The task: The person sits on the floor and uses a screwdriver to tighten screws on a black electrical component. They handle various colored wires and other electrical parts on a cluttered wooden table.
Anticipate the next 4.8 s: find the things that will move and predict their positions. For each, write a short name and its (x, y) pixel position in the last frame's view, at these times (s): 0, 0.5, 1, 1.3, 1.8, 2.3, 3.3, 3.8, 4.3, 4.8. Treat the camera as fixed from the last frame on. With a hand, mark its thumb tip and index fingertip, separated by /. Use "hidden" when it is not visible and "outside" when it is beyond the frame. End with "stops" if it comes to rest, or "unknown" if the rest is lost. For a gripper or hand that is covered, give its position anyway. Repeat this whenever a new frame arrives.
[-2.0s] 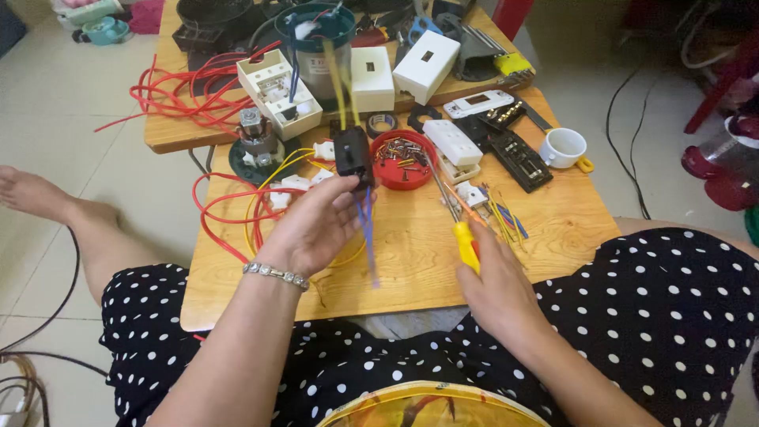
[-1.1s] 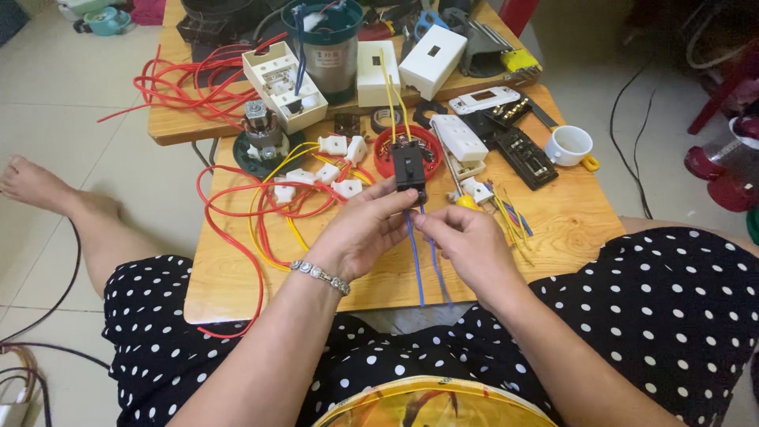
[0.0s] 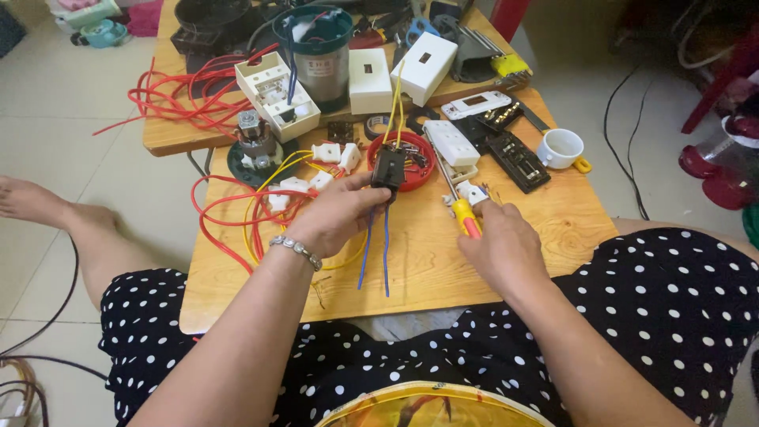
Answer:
black circuit breaker with blue and yellow wires: (388, 170) (367, 166) (374, 183) (376, 186) (374, 179) (368, 174) (373, 161) (364, 170) (370, 135) (359, 130)
large yellow and red screwdriver: (464, 212) (493, 243) (487, 264) (483, 260) (477, 258) (462, 261) (461, 264) (455, 264) (486, 262) (455, 187)
left hand: (391, 195)/(388, 174) (362, 203)/(355, 164) (353, 211)/(363, 197) (354, 213)/(365, 198) (365, 206)/(363, 188) (359, 194)/(351, 183) (358, 182)/(350, 173) (351, 191)/(346, 175) (359, 160)/(355, 155) (371, 148)/(363, 159)
right hand: (459, 239)/(476, 217) (515, 267)/(509, 249) (500, 288)/(498, 264) (493, 287)/(494, 264) (488, 283)/(490, 262) (473, 288)/(474, 251) (476, 273)/(454, 260) (481, 261)/(460, 275) (496, 277)/(482, 251) (452, 203)/(460, 178)

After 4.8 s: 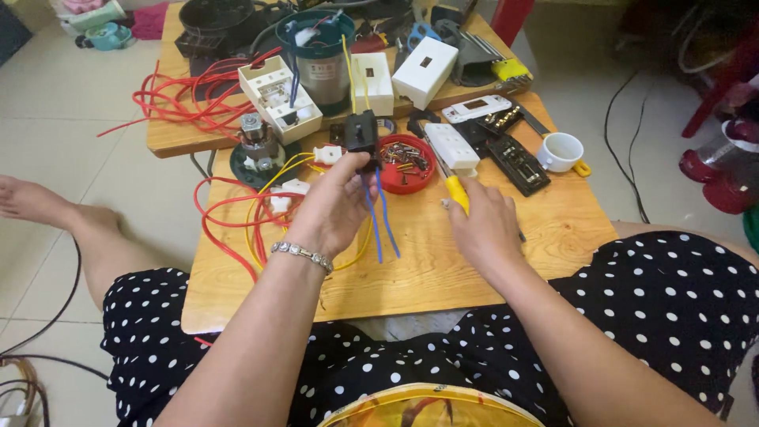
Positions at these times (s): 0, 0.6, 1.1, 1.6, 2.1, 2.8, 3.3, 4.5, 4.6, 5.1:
black circuit breaker with blue and yellow wires: (362, 135) (378, 148) (376, 155) (334, 136) (314, 150) stops
white multi-outlet socket box: (452, 148) (452, 148) (452, 148) (452, 148) (452, 148) (452, 148) (454, 142) (456, 138) (462, 121) (474, 86)
left hand: (373, 153)/(365, 163) (392, 169)/(385, 167) (385, 175)/(378, 178) (322, 154)/(322, 135) (308, 178)/(288, 150) (426, 243)/(423, 212) (426, 242)/(422, 218) (425, 235)/(421, 210) stops
right hand: (454, 207)/(462, 182) (399, 215)/(399, 223) (398, 220)/(396, 230) (410, 214)/(403, 229) (408, 213)/(408, 234) (509, 184)/(513, 185) (458, 164)/(488, 151) (450, 168)/(484, 145) (461, 157)/(492, 134) (482, 112)/(520, 90)

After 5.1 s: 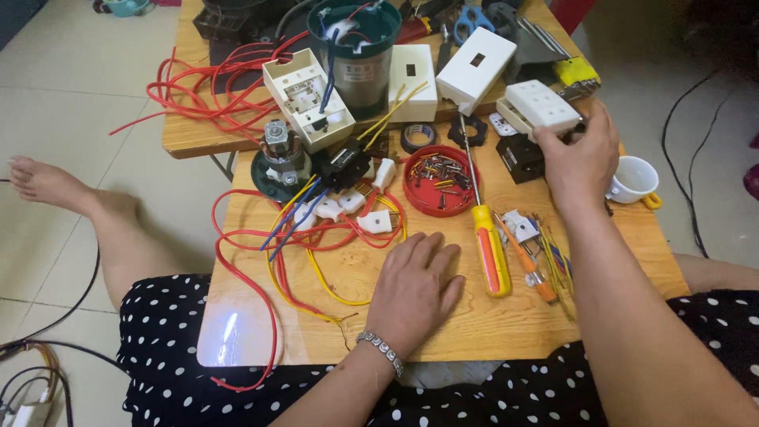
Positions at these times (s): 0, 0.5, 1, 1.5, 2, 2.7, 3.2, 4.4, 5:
white multi-outlet socket box: (538, 109) (522, 153) stops
black circuit breaker without wires: (522, 158) (519, 156) (533, 177) (530, 132) (516, 152) (507, 177) (532, 194) (577, 187) (455, 234)
left hand: (460, 280)/(456, 249) (457, 277)/(450, 245) (460, 284)/(457, 254) (458, 291)/(455, 261) (458, 290)/(456, 260) (458, 292)/(454, 261) (457, 289)/(460, 252) (526, 281)/(518, 222) (450, 246)/(435, 216)
right hand: (539, 134)/(590, 110) (504, 166)/(545, 161) (521, 191)/(546, 183) (529, 149)/(546, 138) (506, 173)/(526, 153) (503, 194)/(523, 172) (539, 201)/(552, 199) (581, 203)/(599, 198) (457, 266)/(477, 230)

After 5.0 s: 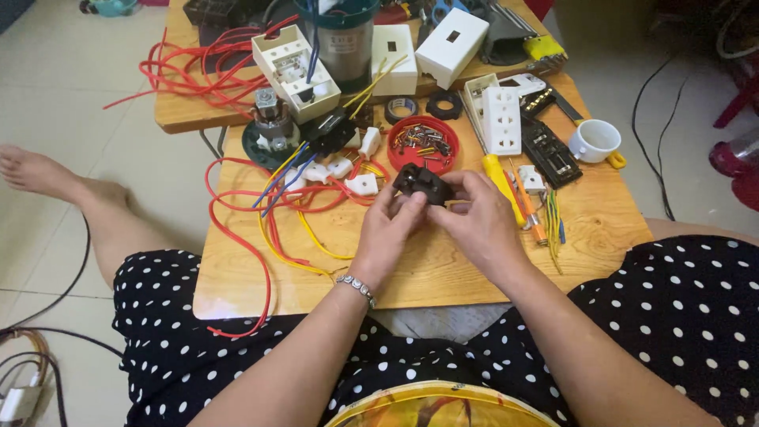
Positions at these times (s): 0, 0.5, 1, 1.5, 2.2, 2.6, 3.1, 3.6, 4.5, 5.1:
black circuit breaker without wires: (423, 186) (402, 197) (403, 193) (409, 183) (392, 184) (398, 194) (400, 193) (399, 191) (405, 197) (405, 198)
small orange tester screwdriver: (528, 206) (528, 206) (528, 206) (504, 186) (449, 208) (448, 213) (451, 213) (462, 224) (452, 216) (457, 220)
left hand: (419, 196)/(406, 175) (396, 190)/(380, 172) (408, 204)/(391, 175) (410, 186)/(397, 170) (391, 173)/(384, 171) (416, 187)/(392, 181) (421, 192)/(398, 184) (415, 183)/(396, 180) (425, 206)/(402, 181) (426, 207)/(402, 181)
right hand: (427, 212)/(443, 180) (495, 192)/(507, 190) (514, 194)/(520, 189) (519, 192)/(526, 186) (456, 218)/(449, 204) (454, 228)/(447, 216) (458, 219)/(449, 213) (459, 214)/(442, 213) (457, 230)/(447, 219) (458, 238)/(450, 217)

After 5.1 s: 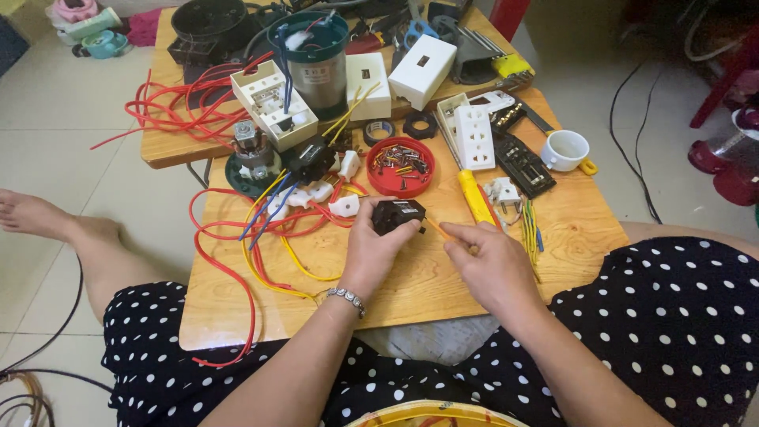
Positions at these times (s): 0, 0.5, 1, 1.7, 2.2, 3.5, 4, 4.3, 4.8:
black circuit breaker without wires: (398, 216) (398, 215) (397, 215) (397, 217) (398, 216) (397, 214) (389, 209) (381, 202) (386, 208)
small orange tester screwdriver: (448, 236) (455, 238) (447, 231) (459, 237) (458, 238) (450, 235) (461, 227) (433, 231) (435, 233)
left hand: (419, 224)/(396, 199) (419, 224)/(395, 201) (419, 223)/(395, 200) (417, 224)/(393, 202) (419, 224)/(395, 202) (419, 221)/(395, 200) (401, 203)/(386, 201) (371, 189)/(373, 197) (381, 195)/(376, 197)
right hand: (452, 254)/(443, 233) (453, 254)/(454, 232) (449, 245)/(447, 231) (455, 249)/(447, 227) (455, 249)/(446, 229) (454, 244)/(445, 230) (455, 237)/(449, 215) (443, 246)/(433, 234) (444, 246)/(435, 237)

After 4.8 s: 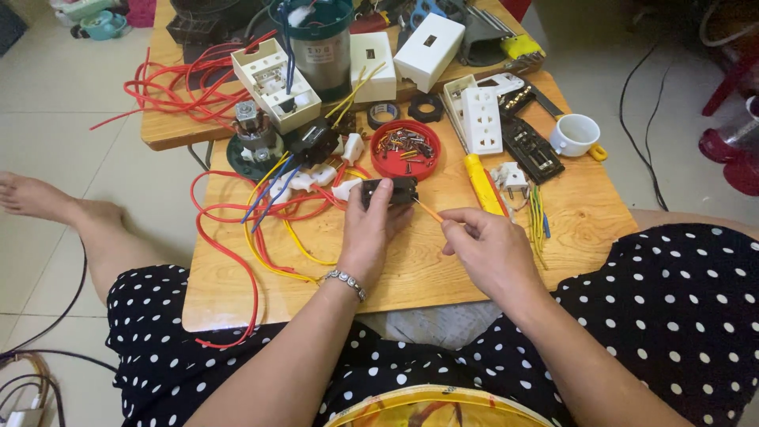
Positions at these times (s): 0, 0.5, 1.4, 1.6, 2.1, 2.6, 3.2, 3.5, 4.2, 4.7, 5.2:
small orange tester screwdriver: (440, 218) (453, 234) (444, 226) (455, 230) (442, 224) (441, 223) (454, 229) (455, 229) (444, 225) stops
left hand: (386, 179)/(380, 182) (400, 186)/(385, 177) (421, 196)/(399, 177) stops

